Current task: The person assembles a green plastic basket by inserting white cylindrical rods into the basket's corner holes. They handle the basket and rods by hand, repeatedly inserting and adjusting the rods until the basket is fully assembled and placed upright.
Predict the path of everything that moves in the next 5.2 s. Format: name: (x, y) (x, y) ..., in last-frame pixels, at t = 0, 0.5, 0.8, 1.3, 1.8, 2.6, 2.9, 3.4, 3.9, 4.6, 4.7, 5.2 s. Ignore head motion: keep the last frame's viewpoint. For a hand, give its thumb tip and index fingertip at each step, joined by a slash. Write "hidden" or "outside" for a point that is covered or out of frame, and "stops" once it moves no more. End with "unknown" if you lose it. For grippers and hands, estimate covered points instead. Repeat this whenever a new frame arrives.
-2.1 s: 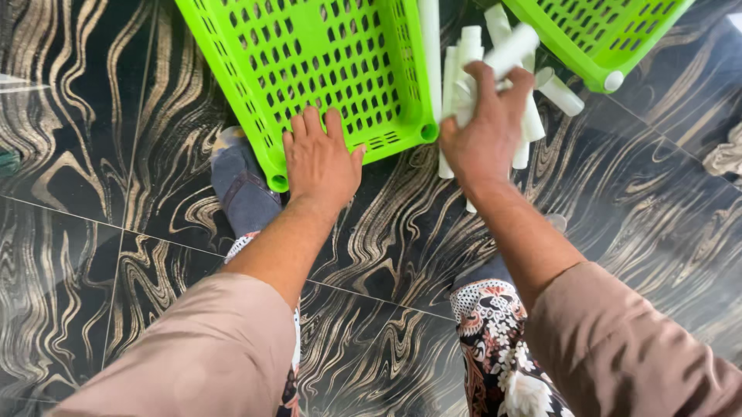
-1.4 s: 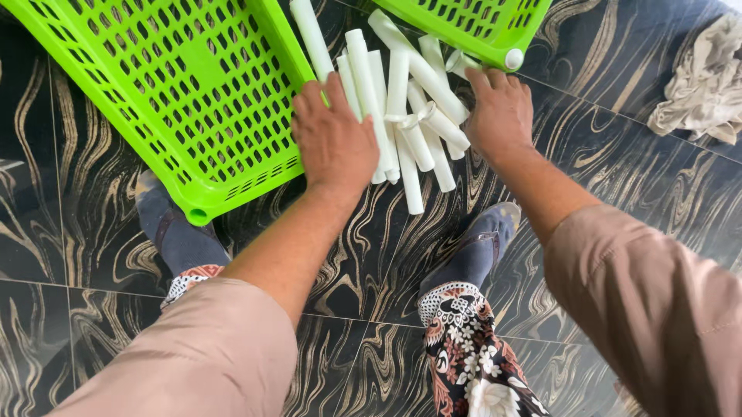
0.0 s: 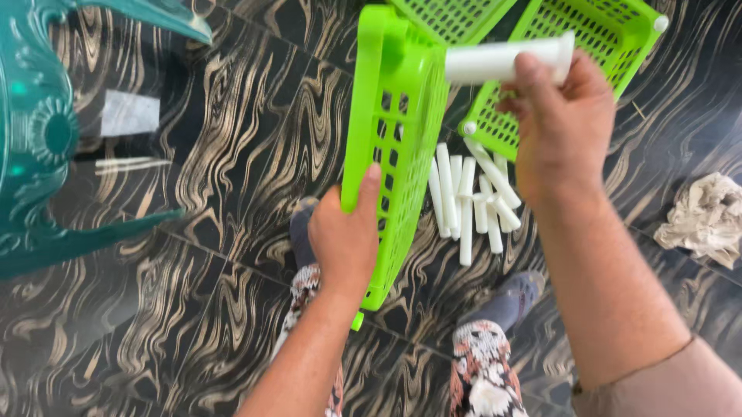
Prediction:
green plastic basket: (397, 151) (394, 135) (390, 120) (374, 118) (389, 16) (390, 56) (366, 68) (365, 19) (356, 54) (371, 57) (360, 42) (319, 89)
short white flared leg: (508, 61) (461, 5) (450, 21) (456, 21) (425, 82) (443, 106) (415, 82) (429, 58) (412, 110) (393, 92) (384, 112) (371, 229)
left hand: (374, 166)/(364, 195) (369, 137)/(365, 180) (369, 131)/(353, 173) (367, 142)/(331, 171) (364, 46)/(349, 32) (391, 55)/(373, 28) (374, 43)/(357, 24) (389, 21)/outside (382, 73)/(346, 19) (337, 43)/(321, 28) (324, 82)/(306, 49) (299, 73)/(304, 76)
right hand: (524, 57)/(532, 52) (474, 9)/outside (454, 47)/(468, 11) (457, 46)/(461, 27) (434, 81)/(415, 85) (459, 92)/(445, 99) (408, 129)/(426, 88) (436, 111)/(462, 51) (440, 109)/(410, 116) (418, 111)/(399, 132) (409, 131)/(378, 151) (376, 256)/(372, 232)

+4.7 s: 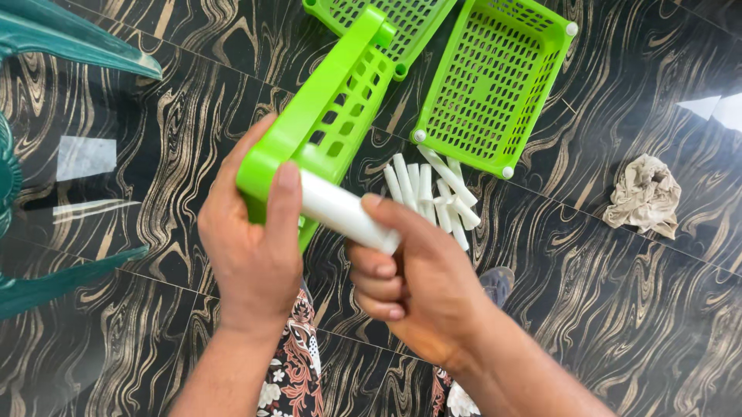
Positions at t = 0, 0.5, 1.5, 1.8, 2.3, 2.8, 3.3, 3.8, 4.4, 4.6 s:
green plastic basket: (325, 127) (291, 160) (331, 181) (358, 186) (401, 244) (376, 162) (377, 241) (367, 144) (350, 107) (353, 123)
short white flared leg: (345, 212) (344, 295) (370, 271) (363, 320) (352, 388) (363, 356) (331, 405) (314, 373) (314, 347) (293, 359)
short white flared leg: (465, 212) (465, 212) (466, 208) (477, 219) (490, 199) (474, 198) (445, 187) (430, 181) (428, 178) (406, 174)
left hand: (291, 171)/(275, 131) (269, 150)/(276, 146) (336, 176)/(335, 187) (353, 173)/(332, 183) (402, 211)/(387, 183) (401, 154)/(365, 112) (386, 128)/(378, 110) (392, 127)/(364, 95) (390, 129)/(358, 84) (370, 118)/(344, 90)
right hand: (377, 204)/(349, 222) (356, 313)/(352, 285) (472, 213)/(470, 210) (487, 214)/(498, 209) (488, 223)/(474, 181) (458, 215)/(449, 168) (422, 204)/(425, 157) (432, 212)/(431, 178) (454, 184)/(449, 158) (411, 195)/(412, 169)

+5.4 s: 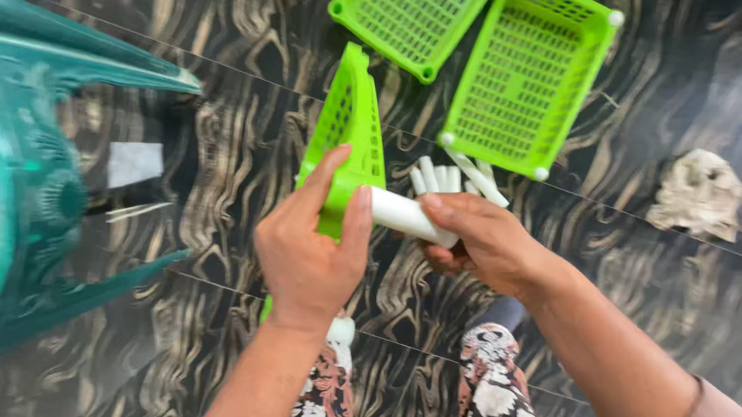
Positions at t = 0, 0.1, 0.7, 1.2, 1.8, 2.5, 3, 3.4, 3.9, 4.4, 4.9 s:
green plastic basket: (345, 145) (342, 150) (367, 194) (372, 202) (376, 245) (430, 238) (449, 126) (471, 133) (481, 141) (424, 144) (419, 144)
short white flared leg: (340, 332) (339, 327) (383, 309) (403, 338) hidden hidden hidden hidden hidden hidden hidden
short white flared leg: (412, 218) (415, 228) (413, 229) (434, 270) (487, 304) (575, 361) (426, 339) (410, 346) (417, 342) (424, 296) (429, 257)
short white flared leg: hidden hidden (472, 216) (498, 191) (460, 190) (513, 274) (566, 199) (547, 214) (520, 232) (452, 226) (454, 232)
left hand: (365, 190)/(343, 147) (382, 208)/(333, 148) (358, 210)/(343, 193) (393, 261)/(362, 233) (456, 358)/(436, 315) (411, 128)/(403, 136) (459, 152)/(429, 144) (465, 157)/(445, 157) (434, 180)/(434, 172) (385, 171)/(388, 172) (391, 189)/(390, 182)
right hand: (429, 195)/(404, 226) (443, 201)/(402, 227) (479, 226)/(474, 206) (511, 191)/(522, 190) (424, 213)/(464, 179) (490, 290)/(515, 274) (529, 211)/(551, 172) (508, 228)/(540, 199) (521, 235)/(490, 233) (457, 215)/(440, 230) (445, 252)/(449, 232)

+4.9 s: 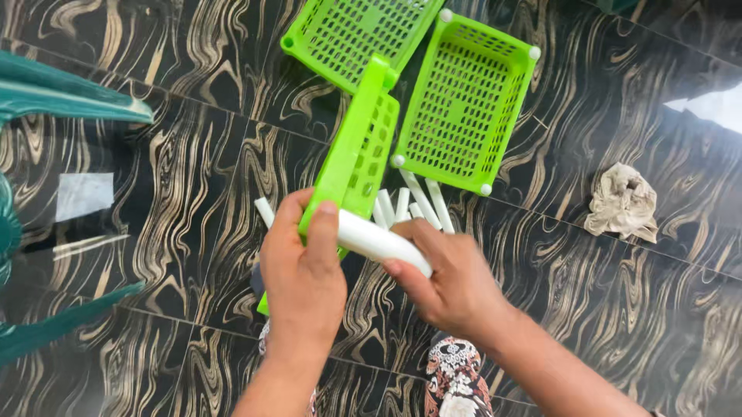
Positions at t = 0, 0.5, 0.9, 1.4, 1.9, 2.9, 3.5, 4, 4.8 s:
green plastic basket: (357, 162) (303, 181) (263, 177) (246, 220) (155, 250) (243, 231) (395, 208) (401, 223) (401, 190)
short white flared leg: hidden (362, 134) (302, 123) hidden hidden (261, 183) hidden hidden (444, 132)
short white flared leg: (375, 269) (379, 238) (324, 211) (316, 217) (233, 232) (279, 240) (303, 235) (327, 231) hidden
short white flared leg: (383, 243) (332, 295) (324, 281) (302, 296) (248, 313) (298, 312) (402, 355) (416, 378) (390, 373)
short white flared leg: (402, 204) (402, 204) (402, 204) (402, 204) (402, 204) (424, 212) (473, 173) (521, 190) (525, 259)
left hand: (332, 206)/(334, 200) (271, 192)/(279, 205) (263, 191)/(262, 205) (220, 232)/(221, 218) (157, 268)/(156, 257) (258, 258)/(258, 251) (406, 262)/(378, 275) (425, 294)/(395, 290) (392, 197)/(385, 199)
right hand: (389, 263)/(394, 244) (347, 301)/(345, 292) (398, 257)/(392, 261) (411, 219)/(420, 215) (346, 264)/(349, 252) (432, 221)/(450, 213) (462, 188)/(465, 142) (464, 197)/(470, 178) (443, 268)/(440, 230)

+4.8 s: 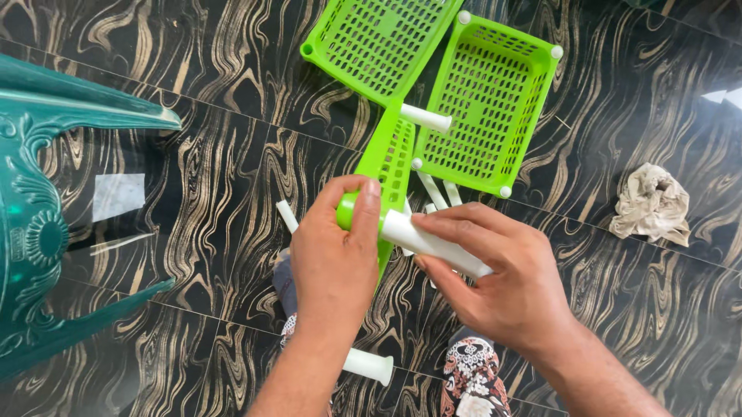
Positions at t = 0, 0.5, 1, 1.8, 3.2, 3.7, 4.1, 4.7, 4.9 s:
green plastic basket: (383, 180) (380, 194) (388, 178) (352, 133) (290, 182) (279, 220) (289, 225) (285, 226) (298, 209)
short white flared leg: (425, 118) (409, 118) (437, 112) (403, 47) hidden hidden hidden hidden hidden
short white flared leg: (368, 365) (388, 373) hidden hidden (233, 278) (241, 269) (259, 271) (255, 261) hidden
short white flared leg: (435, 244) (458, 243) (451, 271) (420, 220) hidden hidden hidden hidden hidden
long white rod: (288, 217) (288, 217) (288, 217) (288, 217) (288, 217) (288, 217) (288, 217) (322, 260) (334, 275)
long white rod: (317, 247) (317, 247) (317, 247) (317, 247) (317, 247) (348, 251) (366, 253) (363, 251) (396, 261)
left hand: (372, 187)/(368, 190) (371, 194)/(372, 195) (408, 218)/(399, 209) (360, 169)/(355, 160) (364, 270)/(370, 251) (341, 260)/(341, 243) (346, 256)/(347, 243) (343, 241)/(344, 228) (359, 245)/(361, 233)
right hand: (424, 259)/(420, 220) (448, 256)/(443, 214) (445, 258)/(448, 233) (424, 241)/(439, 203) (375, 210)/(353, 212) (340, 292)/(348, 262) (366, 283)/(363, 269) (352, 281)/(357, 267) (386, 298)/(397, 282)

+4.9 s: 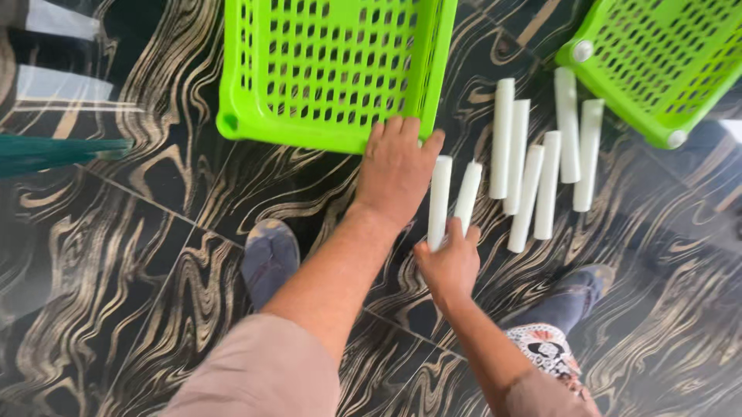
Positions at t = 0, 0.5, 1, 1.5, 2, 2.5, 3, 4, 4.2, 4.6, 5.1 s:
green plastic basket: (336, 46) (356, 39) (354, 48) (354, 48) (354, 48) (354, 48) (354, 48) (329, 175) (334, 158) (350, 89) (348, 90)
long white rod: (439, 203) (552, 128) hidden hidden (488, 315) (482, 199) (501, 291) (394, 228) (393, 223) (407, 249) (402, 252)
long white rod: (466, 199) (569, 142) hidden hidden hidden hidden (659, 399) (455, 330) (449, 317) (463, 304) (452, 300)
left hand: (426, 153)/(434, 133) (424, 177)/(445, 129) (499, 100)/(485, 115) (596, 159)/(545, 160) (433, 168)/(425, 169) (445, 119)/(441, 124) (439, 204)/(431, 215) (402, 184)/(396, 185) (409, 187)/(401, 183) (422, 196)/(413, 187) (420, 196)/(416, 188)
right hand: (423, 247)/(446, 229) (480, 181)/(514, 168) (519, 227)/(537, 130) (603, 267)/(603, 134) (504, 305)/(494, 224) (595, 286)/(606, 221) (523, 335)/(522, 282) (458, 255)/(455, 215) (448, 247)/(450, 214) (427, 233)/(451, 217) (419, 217)/(429, 207)

